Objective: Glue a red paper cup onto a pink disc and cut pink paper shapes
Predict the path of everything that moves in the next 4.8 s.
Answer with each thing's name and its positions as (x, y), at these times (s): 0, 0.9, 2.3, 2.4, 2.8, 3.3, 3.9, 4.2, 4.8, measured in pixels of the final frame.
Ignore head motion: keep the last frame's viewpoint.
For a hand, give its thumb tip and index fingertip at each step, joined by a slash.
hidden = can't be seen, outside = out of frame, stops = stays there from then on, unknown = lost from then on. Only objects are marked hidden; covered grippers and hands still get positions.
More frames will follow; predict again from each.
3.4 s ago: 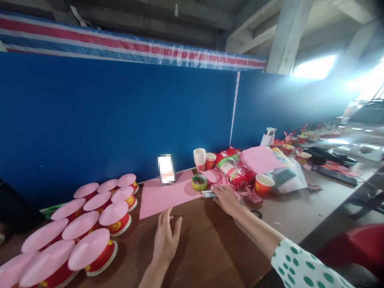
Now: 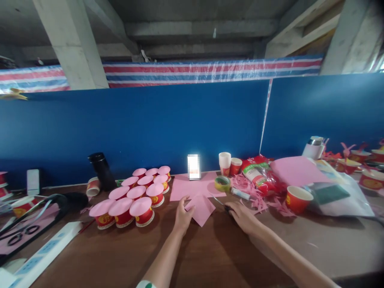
black-handled scissors: (226, 206) (217, 197) (216, 197) (216, 198) (216, 198) (216, 198) (217, 197) (217, 196) (214, 198)
right hand: (232, 209)/(225, 205) (217, 199)/(217, 192) (217, 200)/(216, 194) stops

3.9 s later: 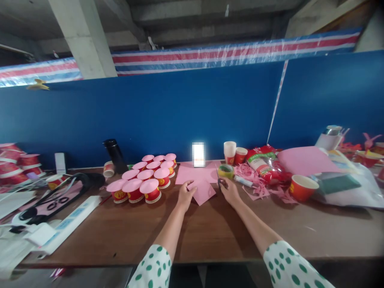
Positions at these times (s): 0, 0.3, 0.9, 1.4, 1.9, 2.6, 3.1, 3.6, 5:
small pink paper square: (203, 191) (203, 191) (203, 191) (202, 192) (202, 193) (205, 190) (201, 186) (196, 182) (197, 184)
black-handled scissors: (219, 182) (219, 181) (216, 182) (219, 182) (218, 186) (218, 185) (218, 185) (214, 185) (211, 188)
left hand: (196, 186)/(193, 180) (197, 187)/(193, 180) (197, 187)/(194, 180) (195, 186)/(191, 179) (197, 187)/(193, 179) (201, 190)/(201, 183) (198, 187)/(198, 185) (193, 184)/(194, 183) (194, 185)/(193, 184)
right hand: (219, 182)/(218, 178) (219, 183)/(218, 178) (218, 185)/(216, 179) (217, 184)/(216, 177) (214, 185)/(216, 180) (213, 187)/(216, 179) (214, 184)/(215, 179) (210, 188)/(210, 184) (210, 192)/(208, 186)

